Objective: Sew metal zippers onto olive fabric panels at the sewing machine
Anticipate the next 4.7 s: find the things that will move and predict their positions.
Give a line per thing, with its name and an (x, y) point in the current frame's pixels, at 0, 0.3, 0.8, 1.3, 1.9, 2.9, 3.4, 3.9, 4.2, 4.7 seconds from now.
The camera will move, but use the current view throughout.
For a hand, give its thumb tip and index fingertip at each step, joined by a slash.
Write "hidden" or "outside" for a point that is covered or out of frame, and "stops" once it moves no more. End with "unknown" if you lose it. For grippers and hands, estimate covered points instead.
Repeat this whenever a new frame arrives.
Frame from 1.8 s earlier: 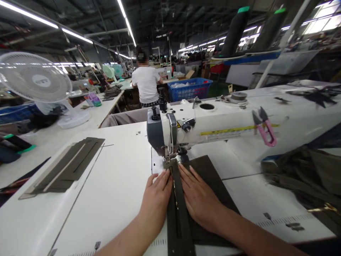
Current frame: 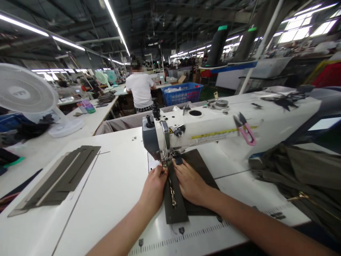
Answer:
olive fabric panel with metal zipper: (184, 183) (186, 182) (189, 185) (187, 175) (184, 164) (187, 164) (185, 165) (188, 162) stops
left hand: (165, 177)/(170, 173) (161, 183)/(170, 176) (165, 194)/(172, 188) (166, 184)/(171, 181) (162, 176)/(167, 172) (168, 190)/(175, 183) (169, 186)/(173, 187) stops
right hand: (176, 180)/(168, 168) (177, 223)/(174, 215) (182, 222)/(172, 213) (178, 205)/(170, 199) (171, 187)/(168, 187) (175, 166)/(168, 166) (172, 166)/(173, 166) (174, 164)/(175, 161) (176, 161)/(175, 163) (175, 157)/(174, 159)

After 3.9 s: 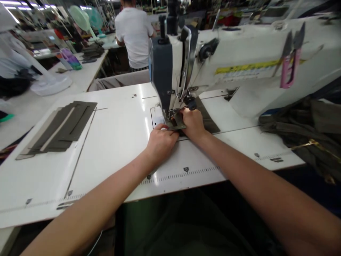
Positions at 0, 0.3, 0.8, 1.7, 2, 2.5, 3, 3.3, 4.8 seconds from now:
olive fabric panel with metal zipper: (194, 115) (194, 114) (194, 116) (192, 115) (193, 111) (189, 110) (189, 111) (190, 111) hidden
left hand: (174, 136)/(177, 138) (174, 137)/(177, 139) (175, 137)/(177, 139) (171, 138)/(174, 136) (169, 131)/(173, 130) (167, 124)/(169, 125) (165, 125)/(168, 126) (165, 126)/(168, 126) (173, 144)/(172, 149)
right hand: (178, 118)/(179, 117) (180, 116)/(178, 118) (179, 112)/(178, 115) (183, 133)/(175, 132) (182, 126)/(176, 128) (180, 120)/(177, 125) stops

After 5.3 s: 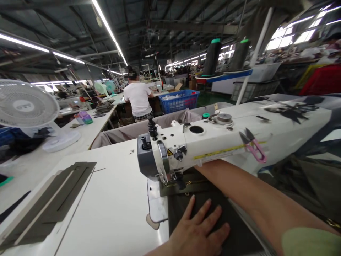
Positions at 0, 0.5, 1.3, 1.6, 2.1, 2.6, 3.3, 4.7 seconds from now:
olive fabric panel with metal zipper: (200, 193) (202, 204) (201, 199) (200, 196) (200, 192) (197, 198) (197, 195) (185, 244)
left hand: (224, 249)/(230, 228) (165, 200)/(168, 197) (166, 198)/(169, 193) (167, 197)/(169, 194) (167, 193)/(169, 192) (163, 192)/(167, 193) (162, 191)/(167, 193) (172, 218)/(175, 214)

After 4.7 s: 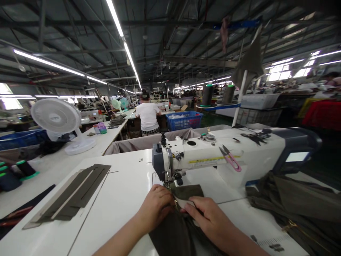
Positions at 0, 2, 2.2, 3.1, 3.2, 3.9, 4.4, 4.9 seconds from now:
olive fabric panel with metal zipper: (181, 222) (184, 200) (191, 213) (189, 213) (188, 210) (187, 204) (185, 203) (188, 220)
left hand: (172, 207)/(175, 205) (167, 215)/(171, 218) (168, 207)/(174, 202) (167, 211)/(173, 201) (166, 209)/(172, 200) (162, 204)/(169, 198) (166, 204)/(169, 201) (163, 207)/(169, 195)

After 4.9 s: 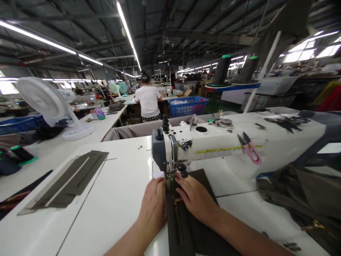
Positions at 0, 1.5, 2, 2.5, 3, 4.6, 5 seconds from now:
olive fabric panel with metal zipper: (191, 213) (190, 202) (193, 200) (192, 192) (190, 188) (187, 187) (187, 189)
left hand: (163, 199)/(170, 186) (167, 201)/(175, 193) (169, 204)/(176, 198) (170, 193)/(175, 189) (169, 189)/(174, 186) stops
right hand: (182, 186)/(177, 181) (183, 207)/(174, 198) (189, 232)/(173, 215) (188, 218)/(173, 205) (181, 214)/(171, 196) (176, 173)/(177, 176) (178, 172)/(177, 174)

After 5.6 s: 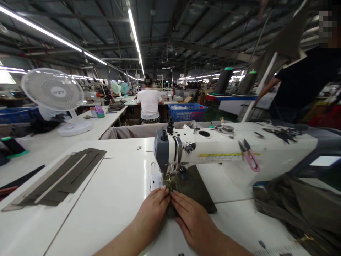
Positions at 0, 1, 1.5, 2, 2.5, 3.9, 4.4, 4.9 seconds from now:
olive fabric panel with metal zipper: (189, 188) (186, 183) (182, 177) (183, 177) (183, 176) (180, 191) (193, 194) (200, 201)
left hand: (165, 205)/(174, 198) (167, 195)/(169, 195) (166, 184)/(168, 185) (165, 182)/(167, 185) (166, 183)/(168, 185) (163, 190)/(160, 202) (204, 231)/(212, 222) (170, 194)/(174, 188)
right hand: (180, 216)/(169, 200) (179, 197)/(171, 192) (177, 183)/(171, 183) stops

